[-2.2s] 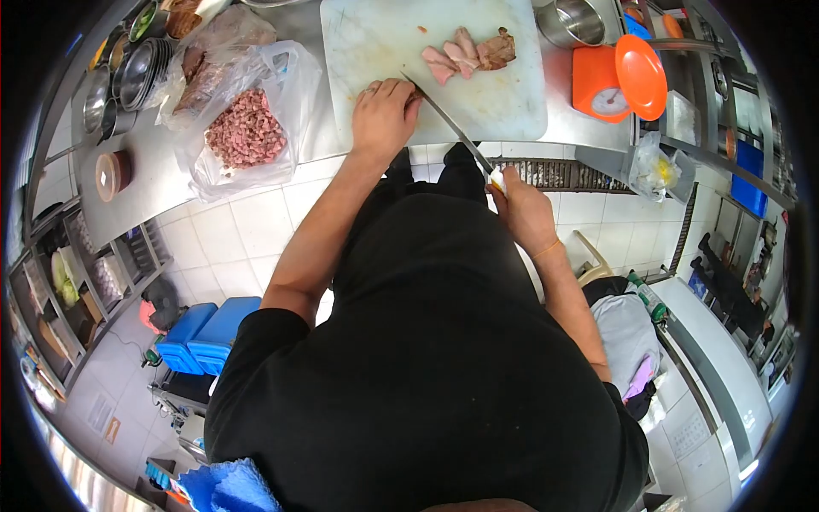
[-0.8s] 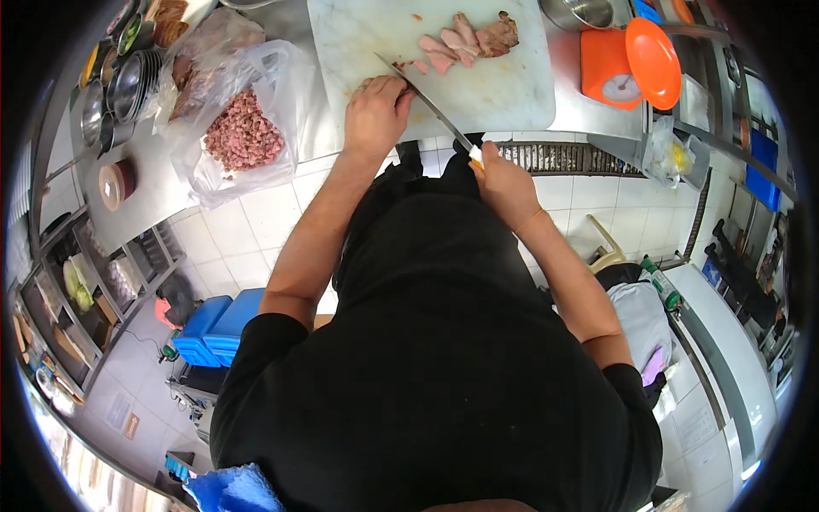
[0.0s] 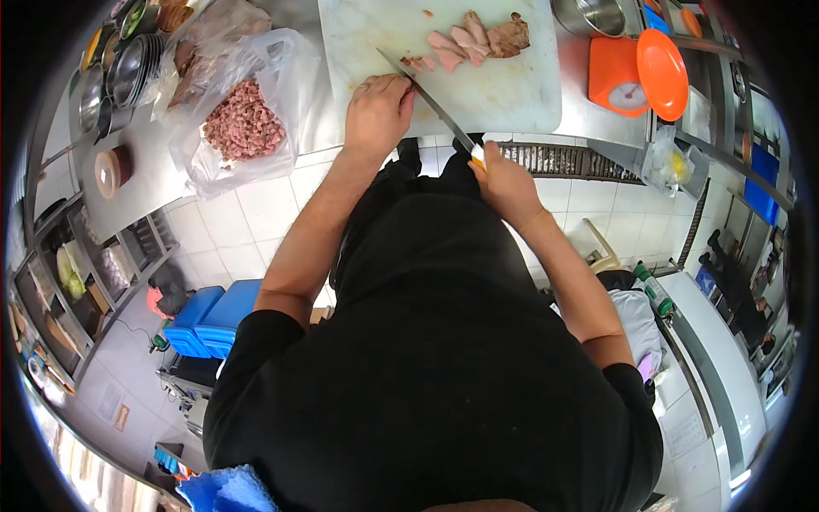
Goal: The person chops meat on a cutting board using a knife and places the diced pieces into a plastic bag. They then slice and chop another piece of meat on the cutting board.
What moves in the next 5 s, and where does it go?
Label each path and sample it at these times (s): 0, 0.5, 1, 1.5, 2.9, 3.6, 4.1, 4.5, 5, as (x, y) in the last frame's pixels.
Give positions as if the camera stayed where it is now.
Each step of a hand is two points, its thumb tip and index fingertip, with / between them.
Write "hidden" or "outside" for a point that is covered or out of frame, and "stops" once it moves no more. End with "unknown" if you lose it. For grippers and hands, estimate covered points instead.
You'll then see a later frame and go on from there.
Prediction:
long knife with yellow handle: (448, 120) (463, 130) (430, 104) (445, 122) (405, 102) (467, 92) (457, 118) (428, 134) (395, 82)
left hand: (411, 94)/(407, 87) (409, 98)/(402, 90) (406, 100)/(402, 89) (398, 101)/(396, 92) (386, 103)/(384, 95) (387, 108)/(377, 105) (419, 76)/(389, 46) (407, 70)/(395, 46) (358, 8)/outside
right hand: (472, 163)/(489, 155) (495, 178)/(514, 170) (457, 143)/(474, 135) (478, 168)/(496, 161) (432, 149)/(451, 140) (487, 139)/(505, 133) (467, 163)/(486, 159) (428, 160)/(436, 162) (399, 115)/(408, 117)

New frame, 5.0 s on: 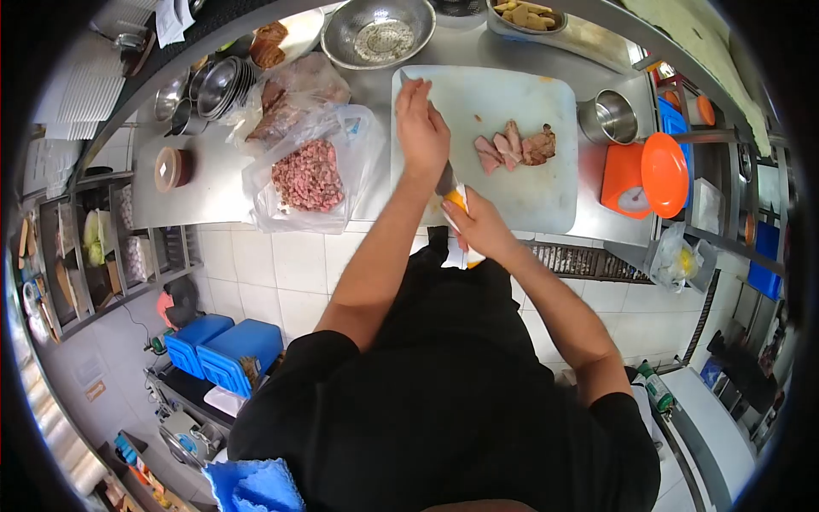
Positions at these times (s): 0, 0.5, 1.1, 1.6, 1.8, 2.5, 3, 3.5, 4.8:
long knife with yellow handle: (444, 177) (383, 194) (536, 191) (540, 213) (529, 207) (481, 184) (476, 180) (475, 184) (466, 179)
stack of pink meat slices: (488, 154) (488, 154) (488, 154) (495, 156) (480, 175) (461, 181) stops
left hand: (427, 107)/(428, 86) (327, 137)/(321, 118) (395, 140)/(392, 123) (487, 173)/(493, 153) (470, 183)/(484, 165) (451, 172)/(455, 161) (452, 171)/(456, 161) (449, 172)/(451, 163) (449, 173)/(451, 168)
right hand: (443, 206)/(450, 208) (402, 226)/(421, 220) (536, 241)/(543, 246) (541, 269)/(552, 273) (533, 260)/(547, 261) (499, 222)/(514, 215) (492, 216)/(506, 211) (493, 223)/(509, 217) (483, 217)/(498, 210)

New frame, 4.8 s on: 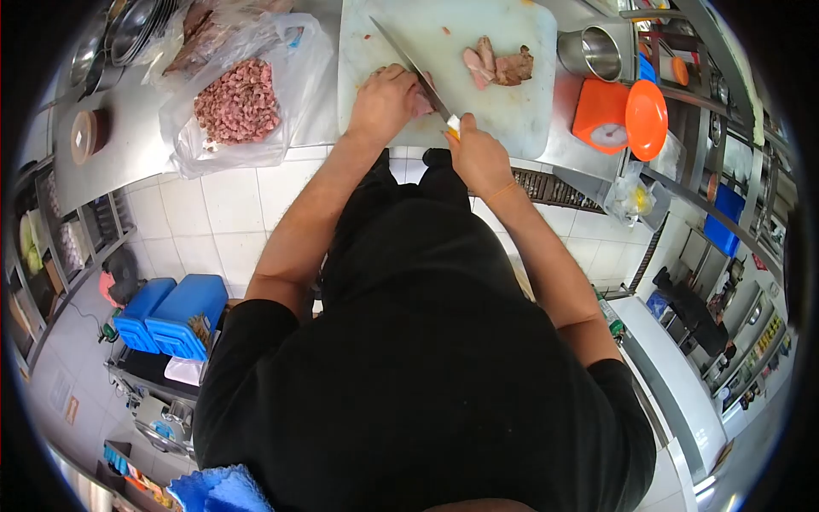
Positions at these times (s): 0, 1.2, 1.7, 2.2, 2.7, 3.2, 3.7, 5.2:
long knife with yellow handle: (430, 95) (428, 95) (418, 92) (420, 93) (417, 87) (408, 81) (409, 88) (469, 124)
left hand: (411, 88)/(413, 82) (411, 103)/(411, 94) (409, 101)/(409, 94) (417, 106)/(416, 97) (410, 107)/(409, 97) (409, 103)/(412, 98) (403, 106)/(407, 100) (432, 116)/(432, 91)
right hand: (449, 137)/(466, 130) (453, 135)/(468, 128) (438, 135)/(455, 125) (442, 135)/(456, 129) (442, 129)/(456, 123) (430, 125)/(446, 117) (427, 133)/(443, 126) (475, 168)/(494, 169)

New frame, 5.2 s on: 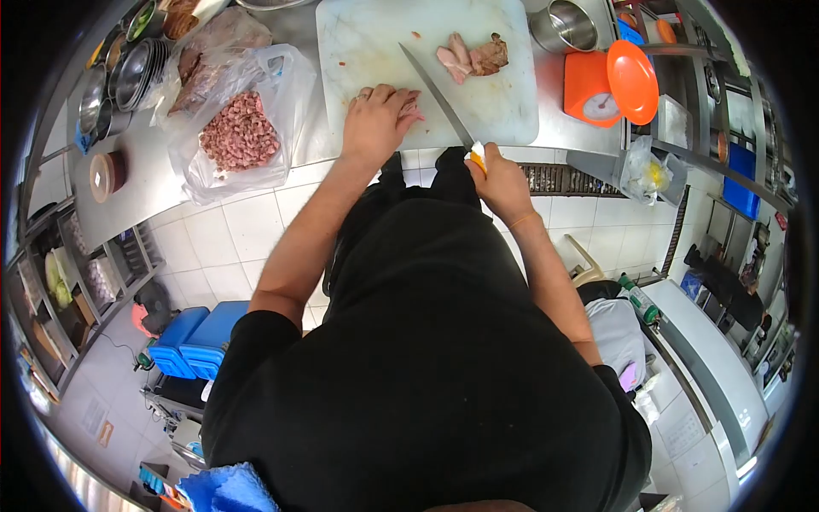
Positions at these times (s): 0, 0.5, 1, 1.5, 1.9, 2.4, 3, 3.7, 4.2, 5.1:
long knife with yellow handle: (454, 119) (437, 108) (416, 86) (420, 104) (419, 94) (420, 113) (413, 104) (406, 105) (397, 98) (395, 111)
left hand: (415, 117)/(410, 94) (415, 114)/(409, 93) (413, 113)/(407, 100) (415, 115)/(409, 107) (414, 114)/(406, 106) (407, 112)/(405, 106) (406, 117)/(398, 106) (395, 115)/(392, 104) (388, 118)/(385, 108) (383, 118)/(384, 108)
right hand: (468, 161)/(488, 159) (455, 148)/(474, 142) (435, 122)/(452, 114) (438, 147)/(455, 140) (439, 136)/(458, 127) (442, 155)/(459, 146) (437, 148)/(454, 138) (429, 148)/(447, 140) (416, 138)/(436, 129) (410, 154)/(431, 146)

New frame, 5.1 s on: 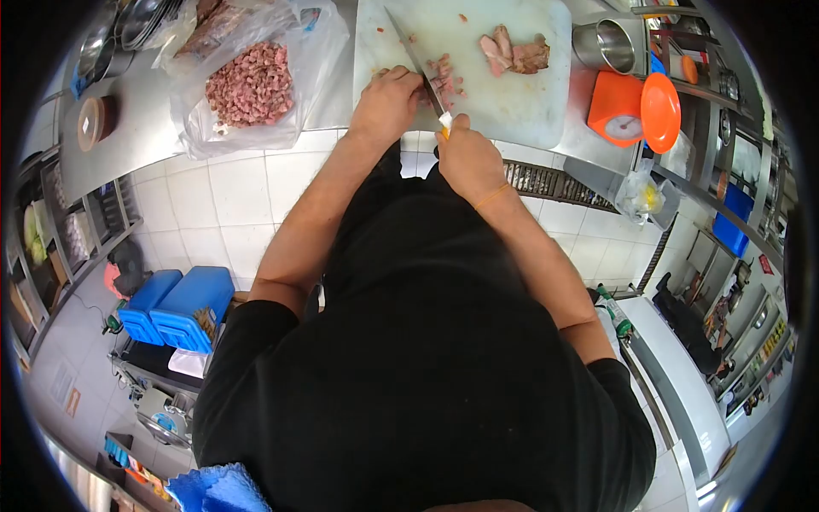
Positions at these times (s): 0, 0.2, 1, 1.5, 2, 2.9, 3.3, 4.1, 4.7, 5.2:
long knife with yellow handle: (430, 90) (421, 71) (492, 127) (441, 128) (414, 115) (457, 77) (487, 102) (527, 115) (542, 127) (539, 118)
meat slice with browned edge: (503, 44) (503, 44) (503, 44) (503, 44) (503, 44) (503, 44) (503, 44) (503, 44) (524, 48) (509, 40)
left hand: (415, 94)/(418, 85) (417, 97)/(421, 88) (461, 74)/(451, 41) (446, 63)/(439, 34) (398, 43)/(411, 26) (298, 33)/(290, 25) (367, 23)/(370, 19) (282, 59)/(288, 46) (491, 46)/(514, 34) (498, 40)/(509, 26)
right hand: (438, 137)/(459, 133) (430, 117)/(451, 112) (485, 170)/(490, 178) (432, 149)/(440, 154) (408, 141)/(420, 146) (468, 129)/(483, 130) (486, 149)/(497, 157) (526, 165)/(538, 174) (541, 180)/(550, 191) (540, 169)/(555, 179)

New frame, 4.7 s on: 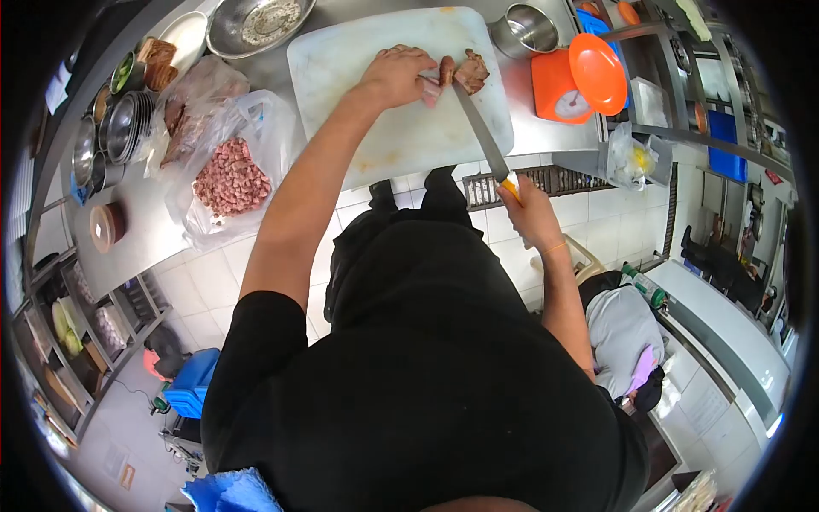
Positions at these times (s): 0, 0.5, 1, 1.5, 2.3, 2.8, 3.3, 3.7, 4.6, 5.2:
long knife with yellow handle: (485, 138) (479, 131) (447, 137) (432, 151) (393, 120) (392, 122) (386, 122) (375, 110) (430, 117) (401, 122)
meat slice with browned edge: (445, 70) (428, 68) (379, 123) stops
left hand: (414, 81)/(431, 61) (419, 73)/(424, 56) (370, 113)/(370, 103) (375, 121)/(375, 113) (371, 122)/(372, 119) (367, 120)/(368, 115) (366, 121)/(365, 116) (367, 121)/(366, 116) (381, 129)/(394, 119) (382, 136)/(381, 121)
right hand: (499, 189)/(514, 196) (494, 179)/(514, 183) (471, 180)/(489, 176) (460, 194)/(475, 186) (421, 153)/(436, 140) (421, 159)/(437, 147) (418, 159)/(434, 146) (405, 145)/(420, 131) (449, 159)/(468, 153) (428, 159)/(445, 149)

